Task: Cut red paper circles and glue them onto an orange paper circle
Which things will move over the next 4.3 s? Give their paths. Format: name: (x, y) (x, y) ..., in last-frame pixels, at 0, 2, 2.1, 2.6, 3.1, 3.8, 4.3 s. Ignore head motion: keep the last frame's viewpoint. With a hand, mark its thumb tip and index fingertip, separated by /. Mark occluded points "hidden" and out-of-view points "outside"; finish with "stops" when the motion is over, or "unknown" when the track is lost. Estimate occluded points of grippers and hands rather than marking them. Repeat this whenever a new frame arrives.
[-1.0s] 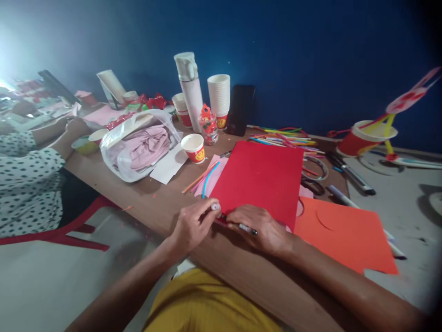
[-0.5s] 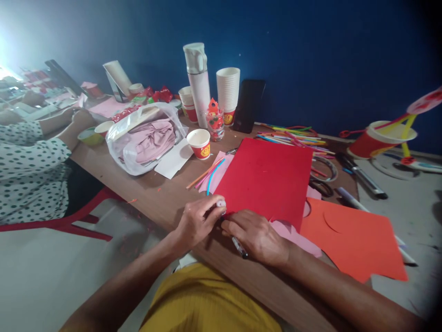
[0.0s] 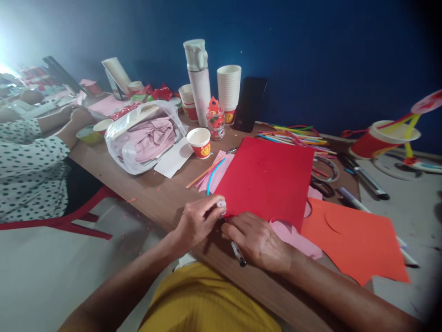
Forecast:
black and clear pen: (236, 249) (247, 207) (244, 204) (245, 206) (268, 219) (240, 205) (301, 173)
small white glue stick: (221, 205) (229, 145) (227, 143) (232, 137) (236, 132) stops
left hand: (223, 207)/(226, 204) (226, 136)/(226, 137) (226, 133)/(228, 132) (243, 127)/(240, 123) (231, 154)/(235, 162) (239, 184)/(238, 193) (202, 186)/(204, 185)
right hand: (228, 234)/(224, 231) (249, 219)/(246, 217) (249, 219)/(246, 216) (251, 221)/(246, 218) (261, 214)/(253, 210) (240, 264)/(234, 225) (290, 194)/(291, 180)

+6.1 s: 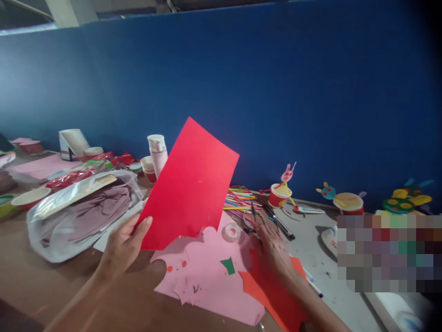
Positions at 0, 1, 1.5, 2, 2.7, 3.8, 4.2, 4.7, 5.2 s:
red paper sheet: (191, 187) (180, 138) (134, 143) (129, 143) (210, 199) (164, 134) (153, 148) (158, 143) (161, 139)
black and clear pen: (256, 219) hidden hidden hidden hidden (264, 228) (264, 230) (239, 236) (226, 259)
small clear tape roll: (231, 232) (231, 232) (231, 232) (212, 235) hidden (211, 237) stops
left hand: (157, 220)/(158, 216) (168, 196)/(171, 204) (142, 195)/(148, 203) (151, 204)/(149, 215) (190, 239)/(185, 246) (151, 204)/(158, 217) (153, 213)/(164, 224) unknown
right hand: (256, 236)/(252, 224) (223, 165)/(218, 165) (242, 216)/(240, 219) (215, 244)/(207, 227) (241, 207)/(236, 203) (269, 217)/(266, 220) (267, 227)/(268, 230) (251, 248)/(250, 252) (269, 232)/(268, 236)

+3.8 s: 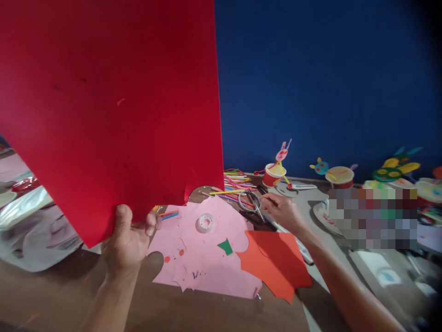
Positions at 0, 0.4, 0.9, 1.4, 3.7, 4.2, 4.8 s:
red paper sheet: (121, 111) (105, 134) (117, 126) (126, 120) (130, 132) (160, 150) (161, 146)
black and clear pen: (258, 210) (258, 211) (234, 219) (218, 241) stops
black-handled scissors: (256, 215) (256, 215) (256, 215) (256, 215) (256, 215) (256, 215) (240, 205)
left hand: (126, 204)/(139, 216) (129, 215)/(147, 223) unknown
right hand: (263, 199)/(260, 201) (262, 208)/(262, 211) (246, 230)/(246, 233) (263, 212)/(263, 216) (251, 219)/(248, 218) (247, 218)/(242, 211) (248, 208)/(241, 199)

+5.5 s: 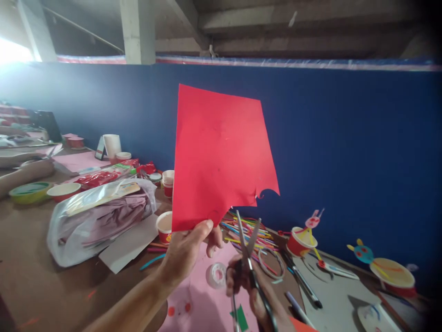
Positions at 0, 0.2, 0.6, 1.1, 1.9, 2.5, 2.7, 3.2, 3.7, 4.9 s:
red paper sheet: (221, 155) (231, 166) (239, 165) (240, 167) (239, 167) (239, 168) (239, 169) (239, 170) (237, 175) (233, 184)
black-handled scissors: (247, 261) (238, 259) (237, 252) (237, 254) (238, 253) (238, 253) (238, 253) (237, 253) stops
left hand: (213, 221)/(219, 246) (220, 225)/(224, 251) (231, 230)/(229, 255) (233, 235)/(228, 259) (234, 233)/(230, 259) (233, 232)/(230, 261) (233, 232)/(231, 260) (231, 231)/(229, 261) (227, 233)/(226, 261) (228, 235)/(225, 263)
right hand: (254, 289)/(238, 261) (238, 282)/(225, 254) (237, 275)/(229, 243) (236, 279)/(228, 250) (237, 278)/(222, 259) (236, 278)/(223, 261) (236, 277)/(223, 261) (235, 276)/(224, 265) (244, 278)/(223, 267) (252, 272)/(218, 271)

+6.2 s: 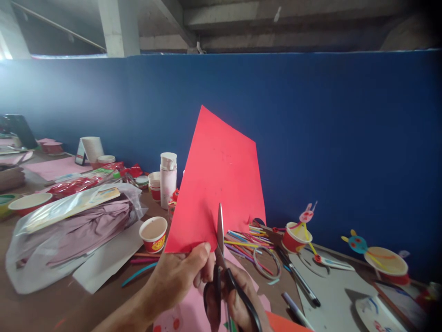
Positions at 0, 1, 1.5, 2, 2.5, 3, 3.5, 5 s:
red paper sheet: (221, 182) (229, 185) (223, 187) (241, 192) (241, 194) (243, 199) (247, 203) (248, 214)
black-handled scissors: (220, 259) (220, 262) (221, 261) (219, 265) (217, 265) stops
left hand: (211, 243)/(208, 280) (206, 245)/(197, 282) (211, 244)/(210, 265) (206, 244)/(200, 255) (203, 245)/(195, 258) (203, 244)/(193, 257) (203, 248)/(193, 259) (207, 245)/(202, 241)
right hand: (235, 301)/(204, 281) (226, 305)/(208, 283) (223, 305)/(207, 277) (210, 315)/(206, 283) (210, 316)/(206, 283) (216, 313)/(206, 284) (210, 323)/(202, 285) (215, 318)/(200, 292)

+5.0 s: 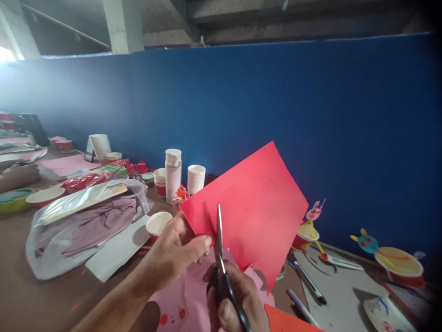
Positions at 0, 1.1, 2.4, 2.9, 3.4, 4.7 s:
red paper sheet: (253, 209) (247, 215) (254, 211) (247, 222) (243, 219) (266, 208)
left hand: (211, 240)/(206, 235) (212, 235)/(212, 234) (211, 237)/(209, 238) (212, 232)/(214, 222) (212, 227)/(217, 209) (207, 229)/(205, 212)

